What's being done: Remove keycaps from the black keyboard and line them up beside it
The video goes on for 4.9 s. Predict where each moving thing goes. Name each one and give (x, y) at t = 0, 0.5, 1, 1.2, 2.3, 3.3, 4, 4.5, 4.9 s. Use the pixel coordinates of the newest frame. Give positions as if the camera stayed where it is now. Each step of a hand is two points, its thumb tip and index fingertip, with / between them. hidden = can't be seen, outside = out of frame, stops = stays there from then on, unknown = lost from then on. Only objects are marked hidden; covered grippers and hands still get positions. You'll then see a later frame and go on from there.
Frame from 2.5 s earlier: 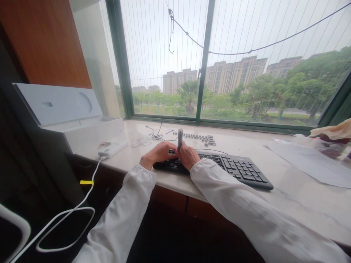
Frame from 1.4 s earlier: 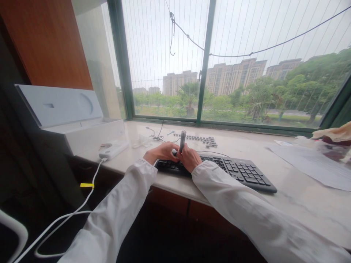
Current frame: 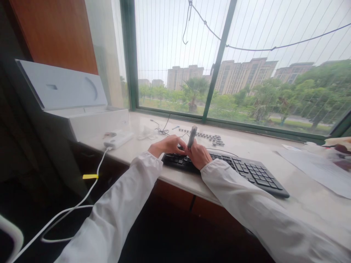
gray keycap puller brush tool: (192, 138) (191, 138) (194, 136) (191, 136) (194, 137) (205, 131) (205, 131) (202, 134) (202, 134)
right hand: (187, 147)/(190, 146) (187, 148)/(189, 147) (187, 144)/(190, 146) (185, 143)/(188, 144) (187, 142)/(190, 145) (197, 136)/(196, 142) (197, 138)/(193, 144) (193, 140)/(191, 148) (194, 140)/(192, 148)

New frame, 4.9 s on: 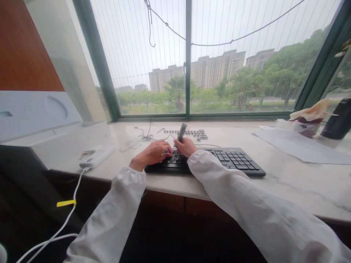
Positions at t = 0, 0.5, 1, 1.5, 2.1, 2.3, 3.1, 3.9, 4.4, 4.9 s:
gray keycap puller brush tool: (182, 133) (180, 134) (171, 136) (178, 134) (175, 134) (175, 134) (170, 135) stops
right hand: (175, 141)/(174, 149) (173, 142)/(173, 150) (167, 145)/(169, 149) (172, 143)/(172, 150) (170, 142)/(171, 148) (169, 142)/(170, 149) (165, 145)/(168, 146) (166, 144)/(170, 142) stops

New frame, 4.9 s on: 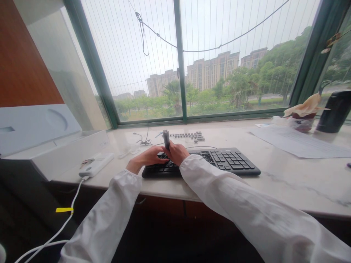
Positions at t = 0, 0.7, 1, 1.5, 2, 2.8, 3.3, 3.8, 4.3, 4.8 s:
gray keycap puller brush tool: (167, 140) (166, 140) (178, 129) (173, 133) (173, 134) (175, 137) (175, 138) (171, 138) (165, 140) (162, 142)
right hand: (162, 148)/(167, 146) (163, 144)/(168, 144) (172, 134)/(175, 136) (168, 139)/(172, 139) (168, 142)/(171, 146) (170, 148)/(173, 155) (169, 149)/(170, 153) (167, 148)/(169, 148) (163, 152)/(165, 149) (161, 152)/(165, 148)

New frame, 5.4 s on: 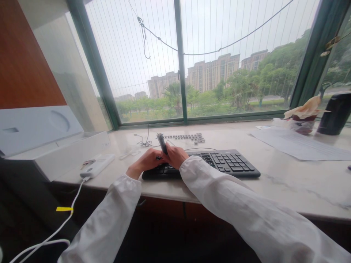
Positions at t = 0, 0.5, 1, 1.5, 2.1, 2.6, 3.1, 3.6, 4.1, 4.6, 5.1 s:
gray keycap puller brush tool: (162, 143) (162, 143) (163, 143) (162, 143) (162, 144) (162, 145) (162, 145) (167, 136) (179, 131) (191, 126) (197, 125)
left hand: (167, 161)/(168, 162) (167, 161)/(167, 163) (167, 162)/(168, 161) (166, 161)/(168, 161) (165, 161)/(167, 162) (166, 163)/(166, 162) (166, 162)/(167, 162) (168, 162)/(170, 160) (168, 160)/(171, 159) (156, 150)/(162, 147) (157, 150)/(154, 152)
right hand: (162, 153)/(165, 150) (161, 153)/(164, 150) (161, 152)/(165, 150) (161, 153)/(164, 150) (161, 154)/(164, 151) (162, 155)/(164, 152) (161, 155)/(164, 152) (163, 146)/(165, 144) (174, 137)/(176, 138) (184, 130)/(183, 133) (189, 129)/(189, 131)

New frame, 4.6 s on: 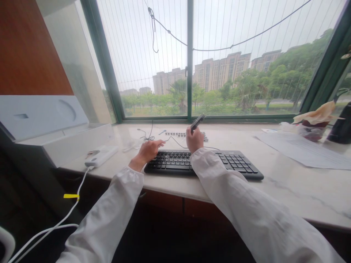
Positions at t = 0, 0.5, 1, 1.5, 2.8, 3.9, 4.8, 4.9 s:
gray keycap puller brush tool: (196, 124) (202, 123) (183, 129) (178, 131) (172, 138) (188, 126) stops
small black keycap: hidden hidden (155, 145) (153, 142) (164, 144) (170, 132) hidden hidden
left hand: (159, 145)/(166, 143) (160, 146)/(156, 148) (161, 146)/(160, 147) (161, 142)/(159, 142) (168, 148)/(166, 143) (171, 133)/(171, 132) (176, 135)/(176, 134) (176, 135)/(176, 134)
right hand: (189, 127)/(187, 131) (194, 126)/(194, 129) (178, 136)/(179, 138) (174, 140)/(175, 142) (169, 145)/(168, 150) (191, 132)/(193, 134) stops

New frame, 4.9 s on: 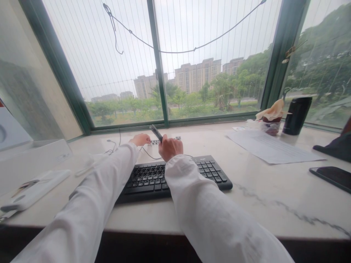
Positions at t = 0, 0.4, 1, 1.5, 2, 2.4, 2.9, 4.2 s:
gray keycap puller brush tool: (157, 134) (157, 134) (158, 134) (159, 135) (159, 134) (162, 132) (155, 139) (139, 150)
left hand: (150, 143)/(150, 142) (151, 144)/(151, 142) (153, 144)/(153, 141) (151, 144)/(151, 142) (150, 141)/(149, 138) (142, 139)/(142, 139) (119, 171)/(125, 171) (124, 176)/(130, 178)
right hand: (162, 141)/(164, 143) (162, 142)/(164, 142) (163, 143)/(165, 144) (164, 144)/(166, 144) (163, 142)/(165, 142) (158, 138)/(163, 139) (146, 148)/(150, 149) (132, 161)/(136, 163)

